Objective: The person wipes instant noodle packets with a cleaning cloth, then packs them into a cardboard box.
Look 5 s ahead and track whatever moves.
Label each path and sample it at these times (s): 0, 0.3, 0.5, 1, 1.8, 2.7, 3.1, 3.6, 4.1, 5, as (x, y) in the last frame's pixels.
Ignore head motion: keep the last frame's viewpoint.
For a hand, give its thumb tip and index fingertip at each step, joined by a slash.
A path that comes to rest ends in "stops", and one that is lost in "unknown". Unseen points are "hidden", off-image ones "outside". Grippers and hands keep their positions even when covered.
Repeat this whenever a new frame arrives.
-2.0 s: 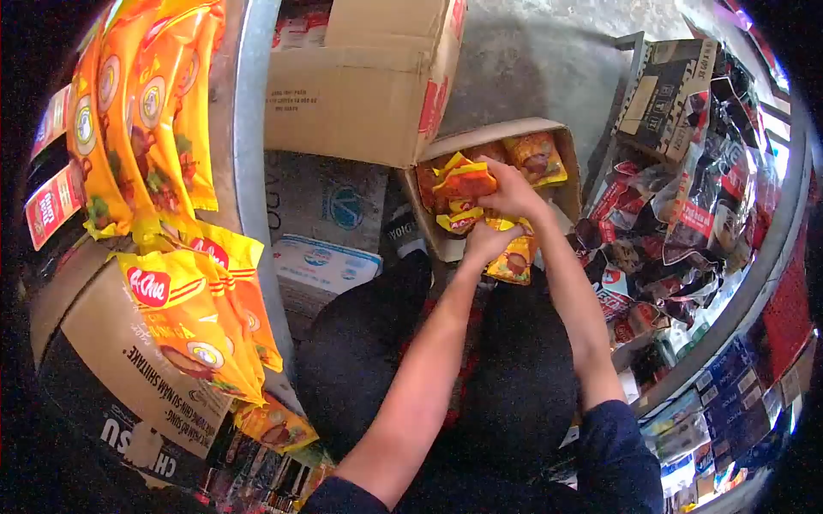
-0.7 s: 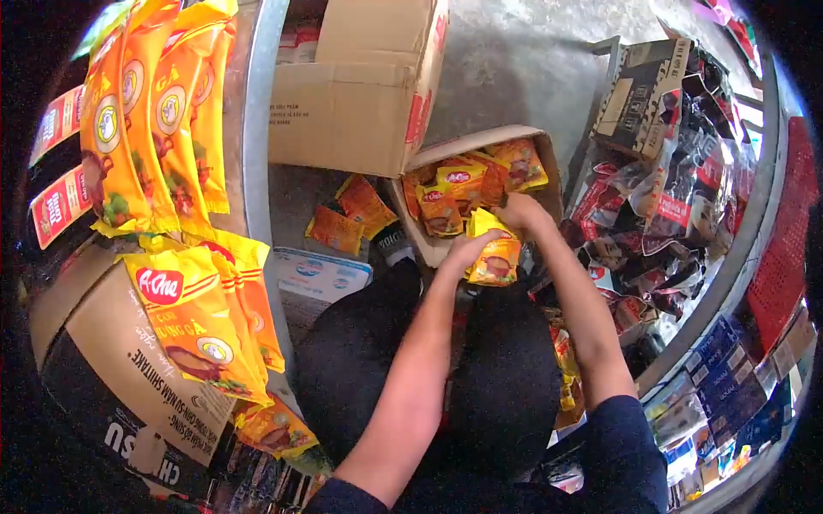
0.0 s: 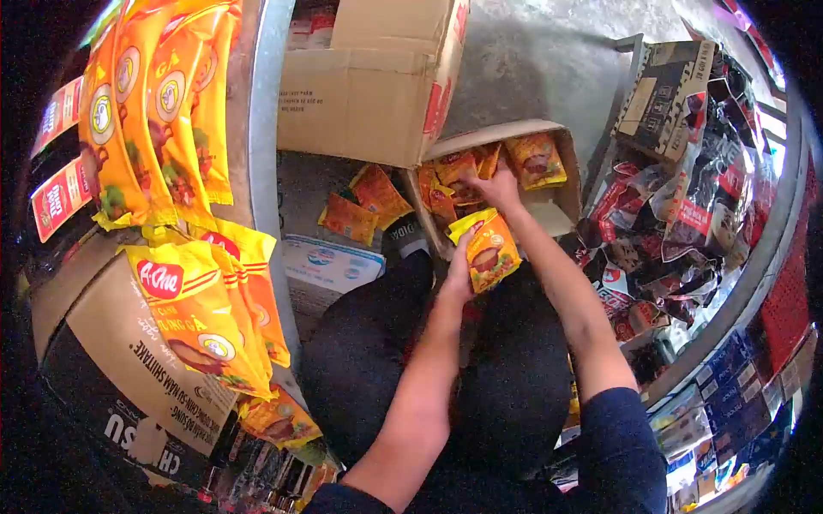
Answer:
stack of yellow A-One packets: (489, 251) (488, 251) (494, 255) (501, 263) (499, 261) (495, 262) (495, 260) (503, 255) (496, 202) (501, 167)
bunch of yellow-orange packets: (463, 171) (465, 176) (473, 177) (403, 231) (348, 215) stops
small bunch of yellow A-One packets: hidden hidden hidden hidden hidden (457, 189) (458, 193) (486, 186) (569, 172) (573, 167)
left hand: (471, 228)/(493, 230) (475, 227)/(495, 230) (485, 230)/(501, 234) (491, 231)/(506, 238) (491, 229)/(505, 236) (489, 232)/(499, 237) (489, 231)/(500, 236) (498, 228)/(502, 234) (511, 188)/(471, 182) (487, 161)/(460, 160)
right hand: (462, 175)/(482, 158) (468, 182)/(477, 168) (484, 193)/(485, 171) (426, 243)/(413, 213) (423, 191)/(426, 185) (447, 195)/(462, 194) (454, 192)/(462, 183) (497, 194)/(498, 177) (588, 180)/(587, 172) (592, 177)/(594, 181)

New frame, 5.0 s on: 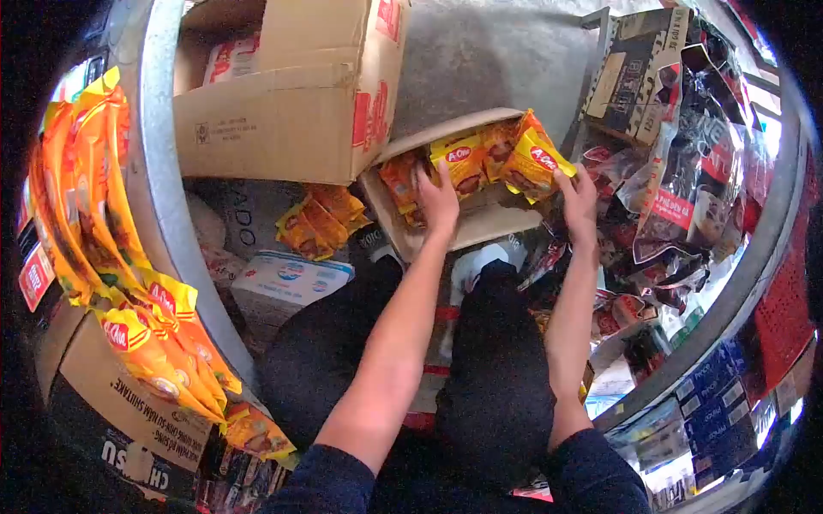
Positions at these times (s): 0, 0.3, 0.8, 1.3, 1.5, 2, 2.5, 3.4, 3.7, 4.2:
left hand: (443, 161)/(416, 161) (424, 190)/(402, 185) (416, 168)/(446, 153) (462, 141)/(432, 144) (467, 138)/(435, 136) (466, 143)/(439, 145) (479, 179)/(449, 177) (475, 173)/(439, 164) (481, 167)/(457, 156) (460, 138)/(439, 137)

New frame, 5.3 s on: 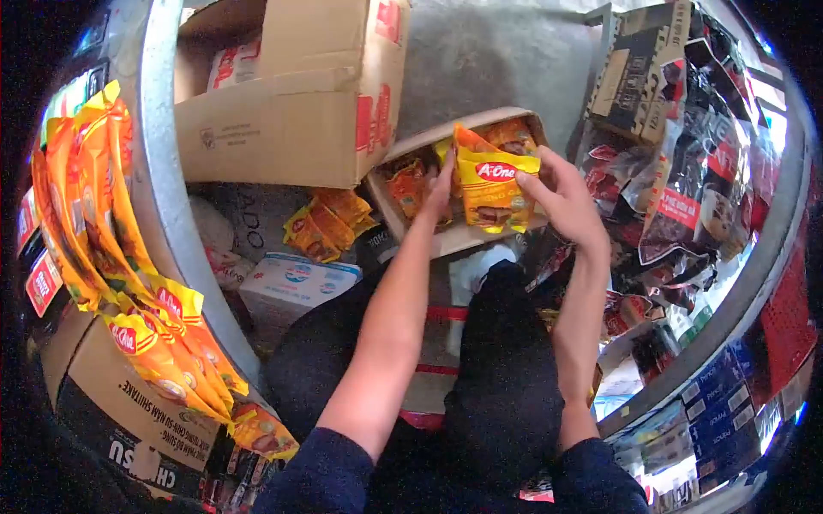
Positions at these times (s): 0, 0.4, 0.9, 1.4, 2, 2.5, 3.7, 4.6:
stack of yellow A-One packets: (446, 161) (465, 160) (463, 157) (466, 160) (465, 161) (431, 201) (465, 156) (467, 157)
small bunch of yellow A-One packets: (495, 184) (385, 248) (308, 232) (300, 219) stops
left hand: (449, 157)/(447, 154) (481, 201)/(438, 181) (473, 168)/(445, 163) (474, 152)/(456, 153) (475, 157)/(462, 156) (442, 195)/(416, 195) (469, 148)/(459, 146) (467, 140)/(447, 148)
right hand: (518, 177)/(524, 174) (398, 244)/(401, 228) (326, 247)/(336, 230) (478, 187)/(472, 188) (481, 186)/(475, 176) (471, 174)/(471, 173) (487, 176)/(471, 172) (479, 181)/(473, 179)

